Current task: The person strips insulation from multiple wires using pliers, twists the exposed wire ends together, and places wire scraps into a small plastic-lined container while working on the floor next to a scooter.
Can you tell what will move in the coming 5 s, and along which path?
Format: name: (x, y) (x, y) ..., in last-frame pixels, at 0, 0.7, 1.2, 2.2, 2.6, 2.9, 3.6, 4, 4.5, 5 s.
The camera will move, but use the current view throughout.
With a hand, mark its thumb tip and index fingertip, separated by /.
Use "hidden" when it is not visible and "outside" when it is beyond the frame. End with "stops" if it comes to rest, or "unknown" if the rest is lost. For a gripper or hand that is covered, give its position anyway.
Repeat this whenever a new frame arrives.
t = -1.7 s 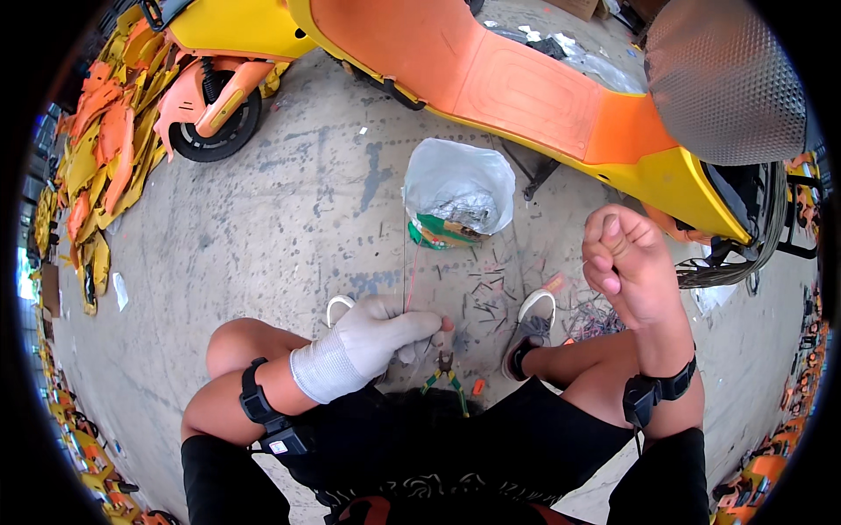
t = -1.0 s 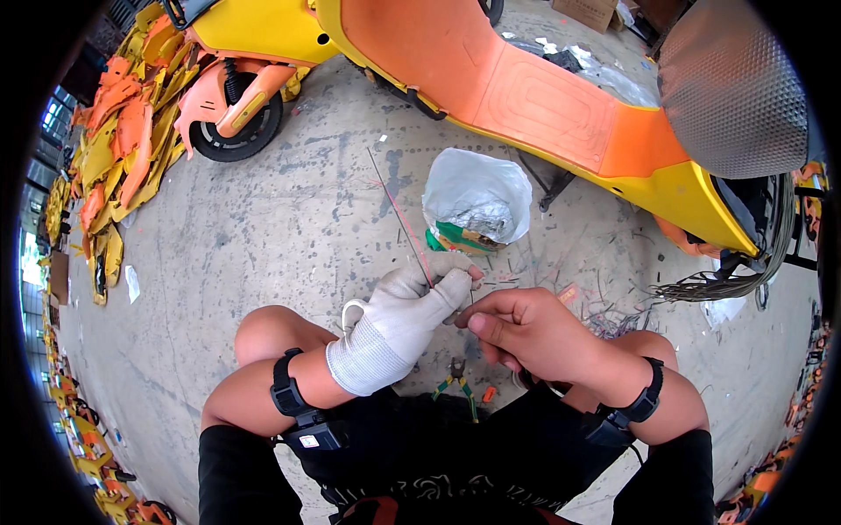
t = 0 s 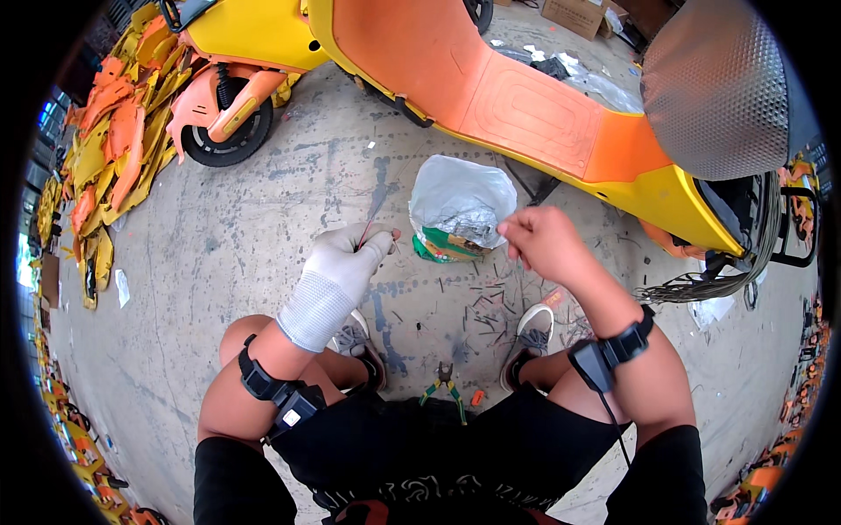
bundle of thin pink and gray wires: (364, 236) (339, 218) (407, 250) (409, 252) (410, 261) (397, 287) (401, 293) (390, 279) (374, 249) (375, 250)
left hand: (386, 238)/(393, 242) (351, 219)/(364, 231) (428, 250)/(446, 259) (432, 257)/(438, 261) (431, 266)/(437, 269) (421, 302)/(422, 304) (422, 303)/(428, 310) (411, 274)/(424, 291) (392, 251)/(404, 268) (390, 254)/(405, 273)
right hand: (502, 230)/(505, 245) (491, 187)/(494, 194) (473, 204)/(455, 221) (456, 285)/(454, 274) (442, 300)/(444, 287) (426, 332)/(423, 289) (440, 309)/(438, 298) (460, 270)/(461, 268) (485, 186)/(487, 185) (496, 166)/(497, 163)

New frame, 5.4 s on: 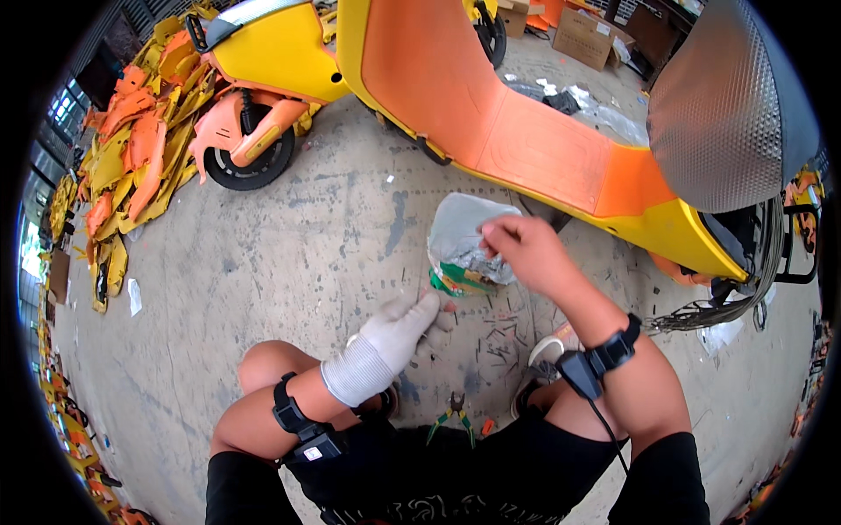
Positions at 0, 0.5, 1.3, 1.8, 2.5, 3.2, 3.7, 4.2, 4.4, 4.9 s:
bundle of thin pink and gray wires: (418, 293) (450, 319) (419, 277) (393, 263) (388, 288) (346, 267) hidden hidden hidden hidden
left hand: (435, 297)/(450, 314) (469, 327)/(486, 339) (415, 285)/(424, 297) (392, 273)/(403, 280) (390, 262)/(404, 264) (344, 254)/(350, 259) (372, 214)/(360, 206) (382, 206)/(382, 203) stops
right hand: (486, 231)/(482, 236) (483, 310)/(475, 299) (549, 274)/(548, 274) (578, 251)/(568, 251) (569, 257)/(569, 245) (525, 275)/(527, 275) (478, 252)/(483, 253) (471, 261)/(472, 259) (469, 257)/(472, 258) (460, 260)/(470, 268)

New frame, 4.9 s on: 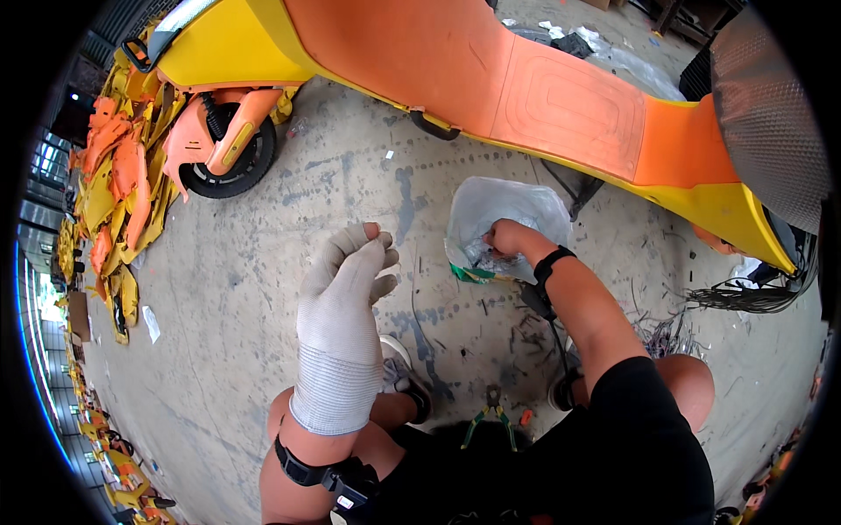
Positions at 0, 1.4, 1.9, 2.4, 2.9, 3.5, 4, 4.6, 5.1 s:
thin dark gray wire: hidden (613, 245) (611, 258) (618, 241) (594, 294) (618, 306) (625, 303) (621, 316) (621, 304)
left hand: (370, 244)/(375, 232) (526, 271)/(532, 250) (409, 206)/(426, 211) (489, 243)/(490, 221) (559, 309)/(561, 323) (573, 335)/(573, 357) (574, 338)/(575, 362) (571, 336)/(572, 358) (567, 328)/(568, 343)
right hand: (481, 241)/(493, 248) (631, 211)/(609, 224) (644, 214)/(631, 231) (647, 239)/(633, 254) (662, 229)/(647, 239) (702, 204)/(695, 210) (714, 196)/(710, 203) (702, 201)/(674, 194) (691, 215)/(663, 210)

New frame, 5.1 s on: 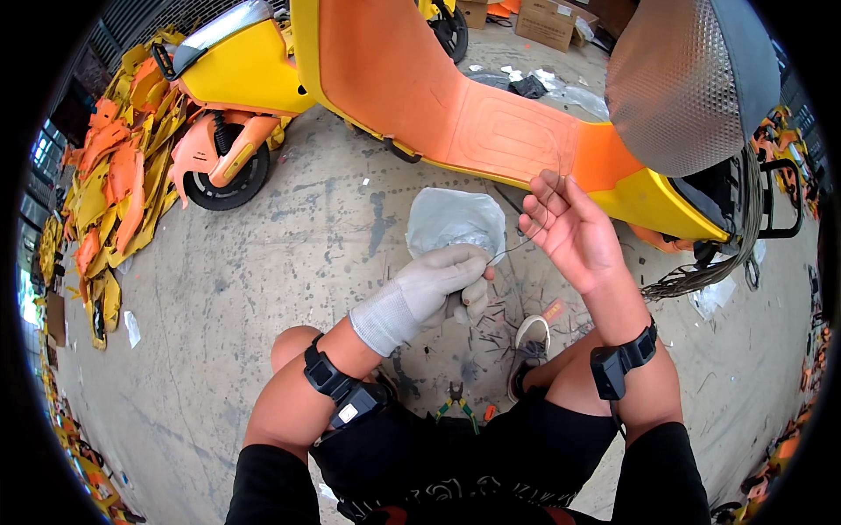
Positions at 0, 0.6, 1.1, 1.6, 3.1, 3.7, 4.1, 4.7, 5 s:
thin dark gray wire: (523, 243) (522, 251) (511, 251) (514, 244) (490, 276) (492, 281) (497, 285) (512, 283) (504, 289)
left hand: (482, 257)/(489, 276) (476, 282)/(472, 300) (470, 262)/(472, 280) (453, 274)/(452, 292) (479, 273)/(483, 289) (479, 281)/(480, 301) (479, 288)/(478, 307) (477, 298)/(489, 305) (495, 303)/(501, 310)
right hand: (572, 179)/(547, 178) (584, 173)/(558, 173) (569, 177)/(544, 175) (569, 177)/(548, 190) (512, 202)/(502, 230) (510, 202)/(501, 233) (520, 203)/(511, 236) (541, 198)/(530, 226) (518, 208)/(507, 238)

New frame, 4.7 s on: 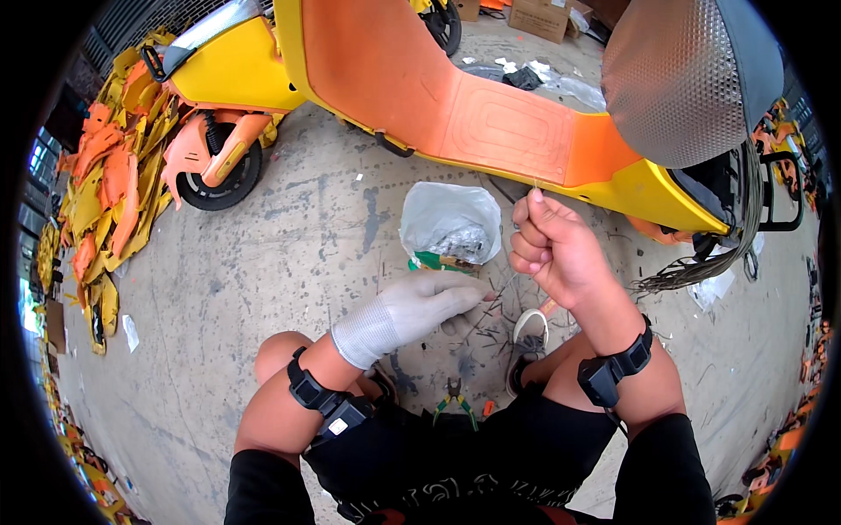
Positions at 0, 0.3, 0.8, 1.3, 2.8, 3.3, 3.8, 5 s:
thin dark gray wire: (509, 280) (500, 286) (494, 290) (495, 286) (424, 256) (406, 264) (439, 288) (405, 229)
left hand: (473, 295)/(485, 302) (491, 300)/(497, 307) (477, 296)/(480, 306) (472, 296)/(472, 303) (392, 231)/(433, 238) (387, 227)/(405, 208) (375, 238)/(363, 225) (398, 241)/(400, 241)
right hand: (537, 190)/(526, 219) (514, 201)/(502, 233) (508, 207)/(499, 240) (515, 203)/(503, 232) (500, 208)/(494, 218) (446, 286)/(438, 304) (470, 308)/(463, 312) (506, 278)/(506, 279)

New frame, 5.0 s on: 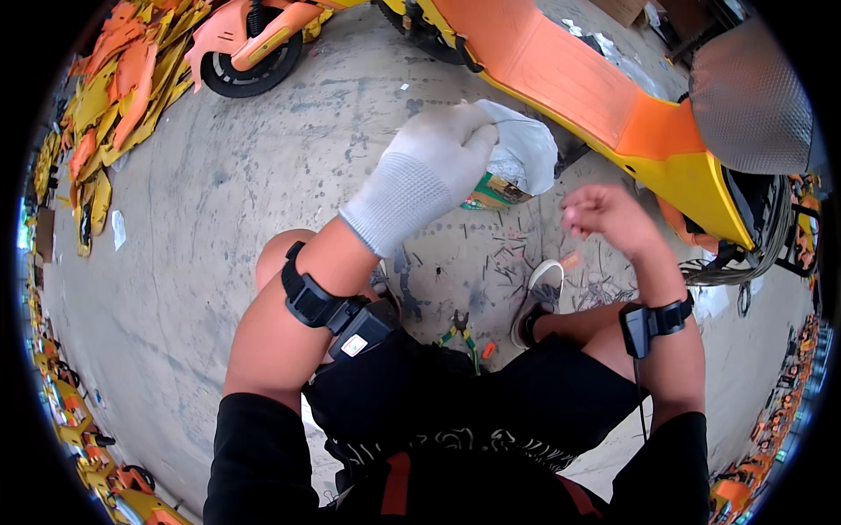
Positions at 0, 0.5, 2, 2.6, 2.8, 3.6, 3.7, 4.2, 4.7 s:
green and yellow pliers: (460, 332) hidden (602, 170) (586, 169) (577, 170) (605, 176) (606, 176) (544, 215) hidden
thin dark gray wire: (499, 123) (511, 108) (540, 153) (551, 143) (545, 142) (540, 161) (541, 161) (480, 91) hidden
left hand: (493, 131)/(484, 136) (502, 136)/(499, 140) (528, 151)/(519, 166) (535, 149)/(532, 164) (531, 150)/(530, 167) (534, 156)/(541, 171) (533, 156)/(540, 171) (475, 95)/(479, 105) (529, 111)/(526, 119)
right hand: (568, 211)/(565, 212) (435, 347)/(434, 348) (585, 247)/(570, 235) (571, 247)/(562, 235) (572, 244)/(560, 235) (609, 247)/(591, 261) (611, 247)/(592, 261) (556, 260)/(557, 263) (484, 334)/(489, 340)

